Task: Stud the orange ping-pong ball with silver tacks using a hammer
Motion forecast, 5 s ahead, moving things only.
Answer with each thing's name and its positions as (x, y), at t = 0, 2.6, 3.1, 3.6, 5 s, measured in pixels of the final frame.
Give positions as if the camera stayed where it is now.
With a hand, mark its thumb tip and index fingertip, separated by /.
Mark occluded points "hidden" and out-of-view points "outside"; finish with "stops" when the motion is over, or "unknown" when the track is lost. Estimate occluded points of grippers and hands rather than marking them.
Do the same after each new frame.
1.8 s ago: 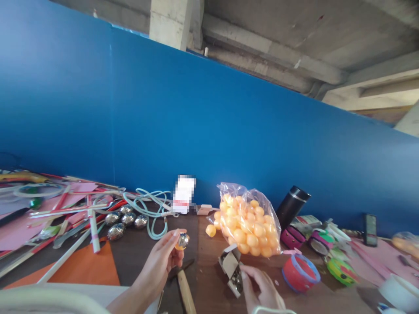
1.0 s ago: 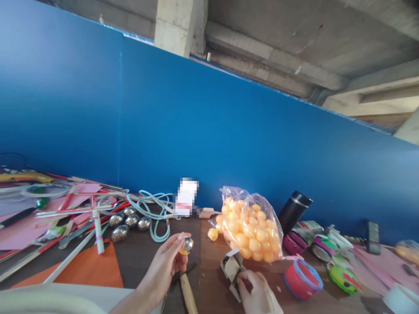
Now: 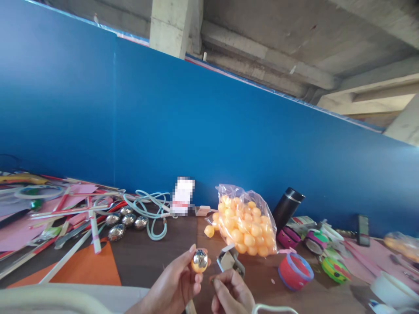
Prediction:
orange ping-pong ball studded with silver tacks: (200, 261) (209, 274) (206, 266) (208, 269) (211, 275)
left hand: (197, 246)/(205, 251) (209, 273)/(214, 264) (202, 262)/(208, 264) (205, 263)/(210, 257) (214, 271)/(213, 270)

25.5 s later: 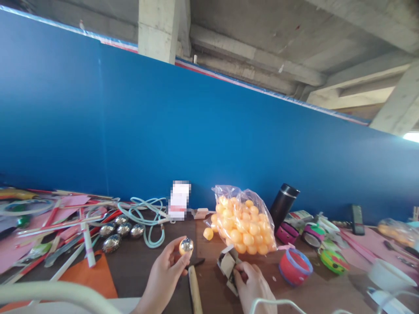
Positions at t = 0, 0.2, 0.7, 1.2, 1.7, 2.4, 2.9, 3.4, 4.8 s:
silver tack: hidden hidden hidden hidden hidden (239, 267) (229, 271) (220, 275) hidden
left hand: (190, 251)/(187, 239) (190, 251)/(187, 239) (191, 251)/(187, 239) (191, 251)/(188, 239) (191, 252)/(188, 240) (191, 252)/(188, 240) (193, 254)/(190, 241) (194, 254)/(193, 242) (184, 245)/(189, 237)
right hand: (238, 269)/(235, 273) (239, 268)/(236, 275) (242, 273)/(238, 273) (242, 273)/(239, 280) (242, 275)/(239, 280) (241, 266)/(240, 274) (231, 270)/(230, 275) (222, 274)/(220, 278) (198, 249)/(197, 252)

